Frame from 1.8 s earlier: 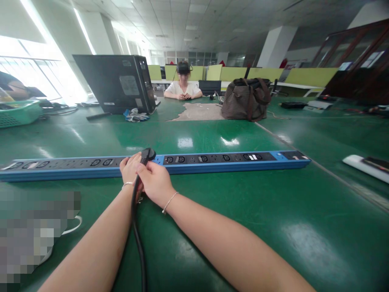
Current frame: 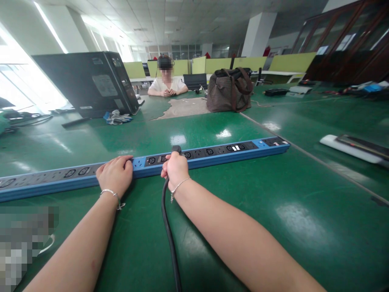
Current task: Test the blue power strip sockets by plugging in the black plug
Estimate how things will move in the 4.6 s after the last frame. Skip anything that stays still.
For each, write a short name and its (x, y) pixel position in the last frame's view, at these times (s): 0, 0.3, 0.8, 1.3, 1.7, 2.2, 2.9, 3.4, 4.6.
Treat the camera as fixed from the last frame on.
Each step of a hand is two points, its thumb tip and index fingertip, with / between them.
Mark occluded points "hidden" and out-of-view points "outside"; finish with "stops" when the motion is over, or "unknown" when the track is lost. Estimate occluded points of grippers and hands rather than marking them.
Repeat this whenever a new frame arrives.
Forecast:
black plug with cord: (176, 150) (174, 152) (173, 154) (176, 155) (175, 154) (175, 154) (175, 156) (174, 157) (223, 146)
left hand: (129, 160)/(133, 158) (129, 160)/(133, 158) (129, 160)/(132, 158) (129, 160)/(133, 158) (129, 160)/(134, 158) (154, 165)/(151, 155) (156, 165)/(152, 156) (161, 167)/(155, 155) (161, 167)/(155, 155)
right hand: (171, 152)/(160, 156) (168, 156)/(161, 162) (167, 157)/(158, 164) (174, 159)/(168, 162) (174, 159)/(177, 153) (173, 157)/(177, 158) (177, 161)/(178, 149) (174, 160)/(176, 150) (227, 149)/(219, 144)

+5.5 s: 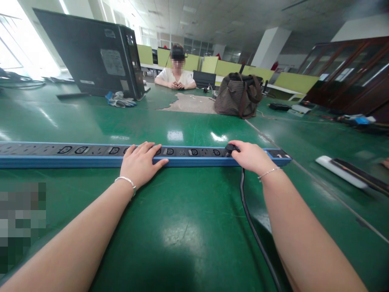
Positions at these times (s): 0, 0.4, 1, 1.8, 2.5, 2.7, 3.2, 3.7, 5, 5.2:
black plug with cord: (231, 149) (230, 149) (228, 151) (228, 152) (229, 151) (233, 142) (272, 136) (260, 149) stops
right hand: (235, 152)/(229, 145) (234, 152)/(228, 145) (231, 154)/(225, 148) (231, 153)/(225, 146) (230, 153)/(224, 147) (234, 146)/(229, 134) (273, 137)/(267, 129) (260, 149)/(255, 146) (257, 152)/(252, 148) (258, 151)/(252, 148)

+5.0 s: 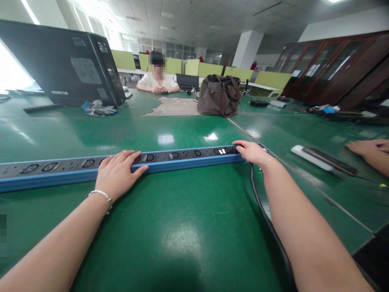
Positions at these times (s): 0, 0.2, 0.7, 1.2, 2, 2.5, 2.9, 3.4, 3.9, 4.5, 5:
black plug with cord: (238, 148) (237, 148) (239, 149) (240, 149) (257, 140) (249, 146) (248, 147) stops
right hand: (236, 148)/(232, 146) (236, 147)/(232, 145) (237, 148)/(235, 143) (237, 148)/(237, 144) (260, 139)/(261, 135) (252, 147)/(251, 143) (252, 148)/(250, 143) (247, 148)/(245, 144) stops

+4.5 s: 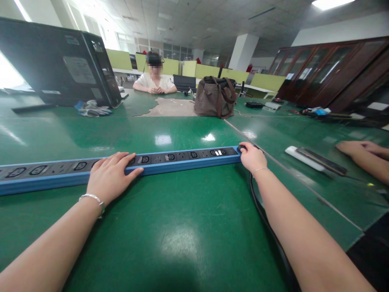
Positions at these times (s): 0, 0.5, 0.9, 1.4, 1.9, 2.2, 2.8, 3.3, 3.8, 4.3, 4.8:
black plug with cord: (241, 148) (242, 149) (244, 148) (242, 147) (236, 148) (236, 147) (234, 148) (233, 149) (233, 148) (236, 148) (237, 148)
right hand: (242, 149)/(239, 145) (242, 149)/(241, 144) (243, 148)/(244, 144) (246, 143)/(242, 143) (239, 142)/(234, 142) (241, 142)/(235, 142) (239, 144)/(233, 144) (236, 144)/(231, 146) (236, 144)/(230, 147) (231, 148)/(233, 147) (233, 147)/(232, 146)

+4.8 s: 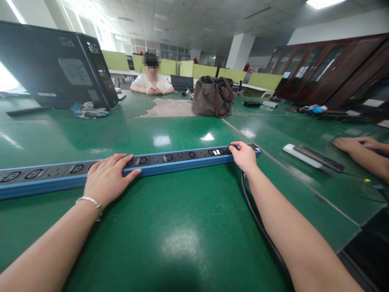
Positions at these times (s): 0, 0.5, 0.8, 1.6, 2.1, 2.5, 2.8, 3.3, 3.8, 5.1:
black plug with cord: (235, 148) (234, 148) (244, 143) (206, 150) (206, 150) (205, 150) (203, 151) (205, 151) (203, 150) (216, 133)
right hand: (231, 147)/(230, 146) (234, 142)/(234, 142) (246, 140)/(247, 139) (206, 148)/(205, 148) (207, 149)/(205, 149) (202, 151)/(201, 150) (202, 150)/(201, 150) (203, 151)/(201, 150) (202, 150)/(200, 150) (218, 133)/(213, 130)

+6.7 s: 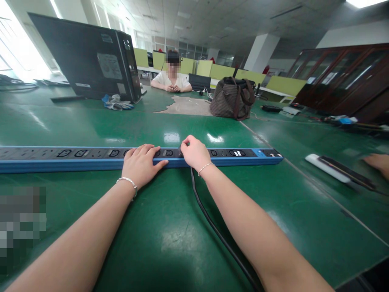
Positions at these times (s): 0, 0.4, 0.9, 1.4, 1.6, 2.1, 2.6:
left hand: (166, 160)/(159, 148) (166, 159)/(160, 148) (166, 160)/(159, 149) (164, 160)/(152, 144) (156, 163)/(148, 144) (154, 162)/(143, 145) (154, 153)/(149, 143)
right hand: (184, 145)/(182, 147) (181, 146)/(180, 145) (179, 148)/(178, 146) (178, 149)/(178, 149) (179, 148)/(178, 149) (178, 150)/(178, 148) (195, 151)/(193, 150)

